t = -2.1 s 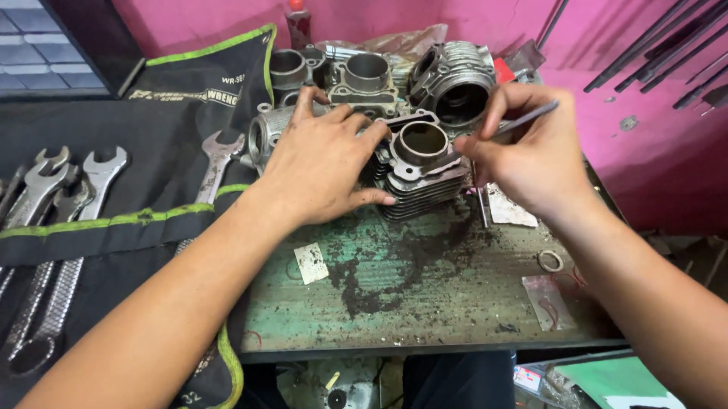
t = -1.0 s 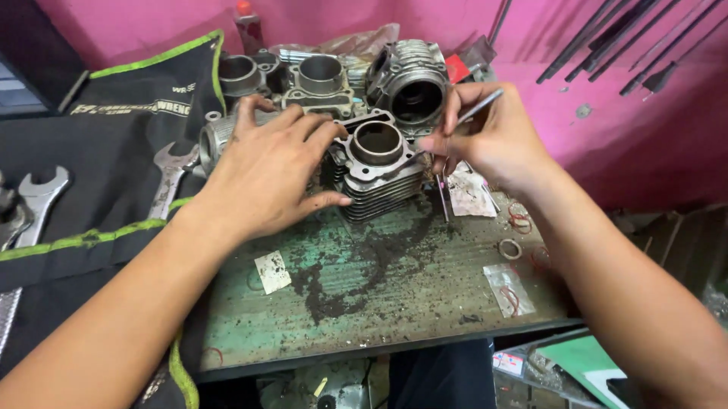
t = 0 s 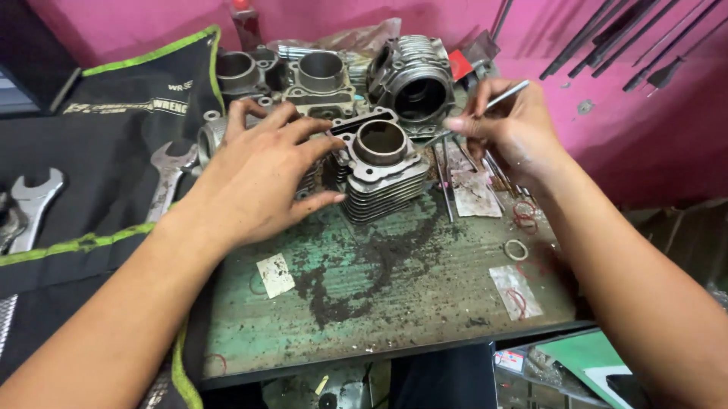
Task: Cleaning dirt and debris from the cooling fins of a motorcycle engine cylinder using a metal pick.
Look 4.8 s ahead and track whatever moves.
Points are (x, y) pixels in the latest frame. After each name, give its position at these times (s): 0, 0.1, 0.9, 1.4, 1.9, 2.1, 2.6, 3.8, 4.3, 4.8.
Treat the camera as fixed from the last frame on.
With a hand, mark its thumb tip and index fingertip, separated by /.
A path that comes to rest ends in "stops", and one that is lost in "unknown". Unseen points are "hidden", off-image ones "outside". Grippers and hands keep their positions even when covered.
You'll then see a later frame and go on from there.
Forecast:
thin metal pick: (474, 115) (494, 100) (480, 113) (479, 113) (481, 112) (491, 105) (480, 112) (477, 125) (455, 109) (459, 111)
left hand: (342, 203)/(340, 143) (342, 204)/(338, 145) (344, 201)/(338, 146) (343, 202)/(336, 147) (347, 202)/(345, 124) (358, 218)/(367, 127) (352, 219)/(363, 136) stops
right hand: (448, 123)/(480, 121) (464, 108)/(494, 115) (448, 117)/(489, 119) (450, 115)/(491, 120) (449, 114)/(490, 117) (455, 105)/(486, 114) (448, 115)/(486, 118) (462, 140)/(488, 139) (420, 139)/(448, 124) (431, 124)/(444, 122)

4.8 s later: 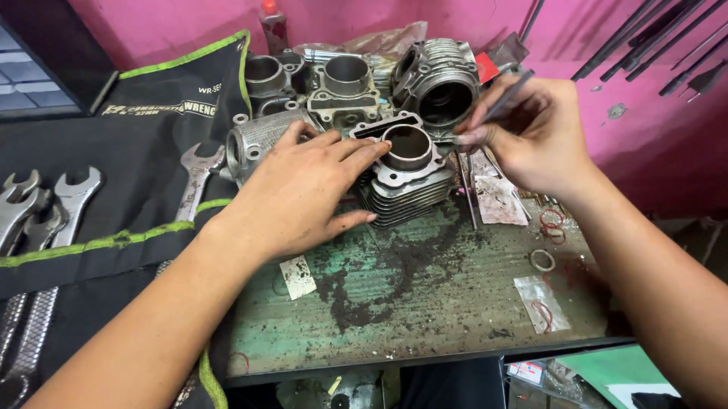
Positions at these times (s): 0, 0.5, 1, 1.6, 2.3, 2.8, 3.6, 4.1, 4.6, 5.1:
thin metal pick: (487, 116) (474, 116) (470, 108) (548, 63) (492, 103) (487, 114) (498, 103) (479, 96) (469, 92) (466, 119)
right hand: (457, 129)/(472, 127) (446, 130)/(452, 125) (451, 118)/(467, 123) (543, 50)/(545, 55) (480, 100)/(498, 89) (481, 115)/(493, 100) (482, 111)/(501, 104) (469, 109)/(474, 102) (459, 97)/(467, 86) (481, 133)/(463, 139)

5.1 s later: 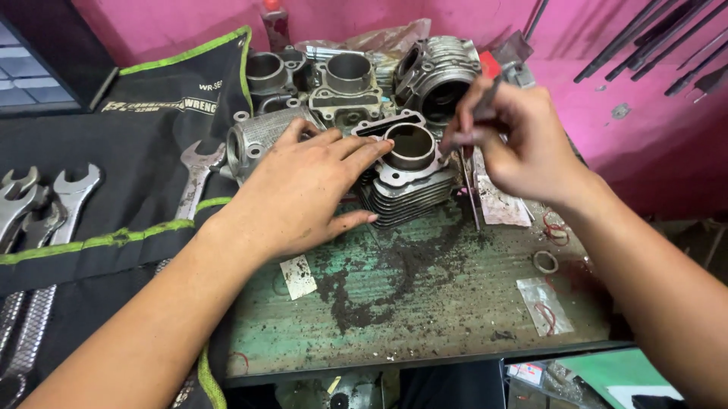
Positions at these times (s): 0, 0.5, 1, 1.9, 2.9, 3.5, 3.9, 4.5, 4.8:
thin metal pick: (471, 118) (470, 114) (466, 110) (464, 109) (465, 114) (469, 113) (470, 113) (507, 90) (504, 102)
right hand: (487, 133)/(468, 138) (444, 131)/(452, 127) (439, 135)/(457, 125) (445, 125)/(443, 99) (442, 119)/(461, 123) (449, 113)/(461, 114) (450, 120)/(453, 112) (491, 96)/(503, 83) (487, 103)/(509, 104)

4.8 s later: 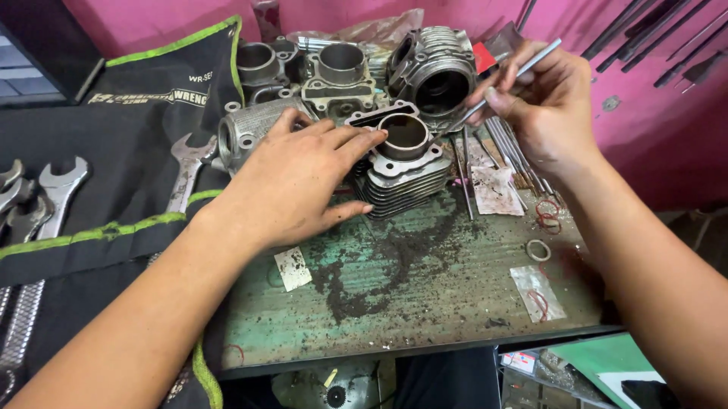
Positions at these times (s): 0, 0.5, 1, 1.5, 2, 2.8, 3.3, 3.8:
thin metal pick: (497, 91) (495, 99) (479, 113) (486, 103) (485, 106) (478, 111) stops
silver cylinder head: (258, 132) (258, 132) (258, 132) (258, 132) (258, 138) (276, 154) (232, 143) (223, 158)
left hand: (368, 211)/(382, 130) (368, 214)/(382, 130) (368, 213)/(382, 130) (370, 213)/(384, 130) (301, 167)/(373, 112) (262, 159)/(297, 93) (209, 145)/(260, 59) (210, 158)/(256, 83)
right hand: (480, 92)/(502, 93) (477, 102)/(496, 98) (472, 120)/(465, 108) (468, 106)/(467, 94) (470, 113)/(469, 99) (465, 116)/(465, 99) (469, 117)/(467, 102) (466, 118)/(465, 108)

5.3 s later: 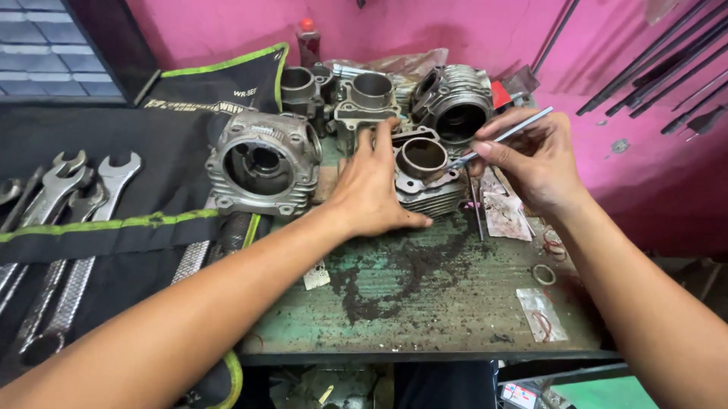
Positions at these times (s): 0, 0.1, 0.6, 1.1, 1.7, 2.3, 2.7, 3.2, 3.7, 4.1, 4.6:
thin metal pick: (498, 139) (489, 142) (471, 142) (497, 140) (523, 128) (477, 122) (496, 128) (493, 143) (501, 136) (499, 142) (484, 148)
finned engine cylinder: (421, 174) (419, 174) (388, 176) (397, 177) (392, 170) (383, 167) stops
left hand: (425, 226)/(396, 126) (422, 227)/(400, 122) (357, 233)/(392, 114) (390, 248)/(407, 104) (407, 229)/(369, 115) (384, 208)/(386, 114) (402, 201)/(378, 122) (391, 198)/(371, 116) (388, 197)/(376, 116) (387, 196)/(369, 114) (393, 195)/(369, 116)
right hand: (470, 147)/(479, 133) (469, 147)/(476, 134) (456, 140)/(465, 136) (470, 147)/(478, 147) (502, 134)/(503, 129) (451, 128)/(472, 127) (472, 129)/(488, 130) (465, 144)/(476, 150) (471, 138)/(484, 144) (464, 145)/(476, 142) (443, 158)/(445, 149)

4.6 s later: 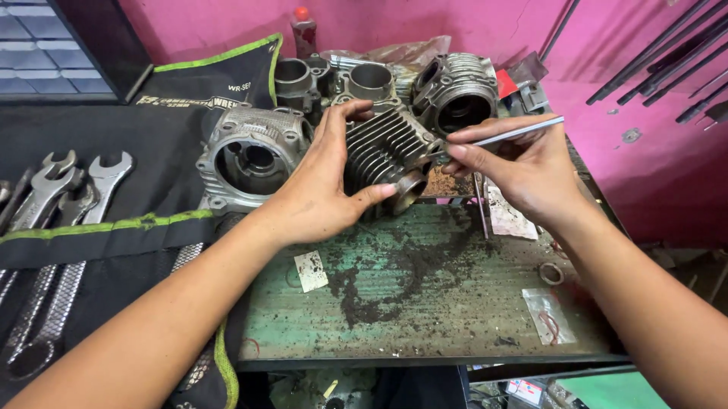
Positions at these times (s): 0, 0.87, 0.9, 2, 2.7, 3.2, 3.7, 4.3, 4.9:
thin metal pick: (491, 140) (514, 144) (511, 146) (514, 146) (499, 181) (490, 183) (494, 172) (547, 116) (523, 176)
finned engine cylinder: (389, 157) (388, 156) (386, 156) (390, 157) (391, 157) (391, 156) (392, 158) (406, 164) (412, 171)
left hand: (395, 190)/(369, 108) (395, 199)/(369, 108) (395, 201)/(369, 108) (396, 196)/(371, 103) (396, 196)/(371, 105) (394, 195)/(372, 104) (394, 197)/(373, 106) (384, 216)/(398, 112) (368, 206)/(416, 132)
right hand: (448, 151)/(449, 141) (463, 142)/(467, 149) (464, 145)/(468, 152) (468, 145)/(470, 150) (483, 169)/(456, 181) (479, 182)/(449, 190) (486, 160)/(464, 186) (486, 121)/(515, 131) (470, 161)/(492, 188)

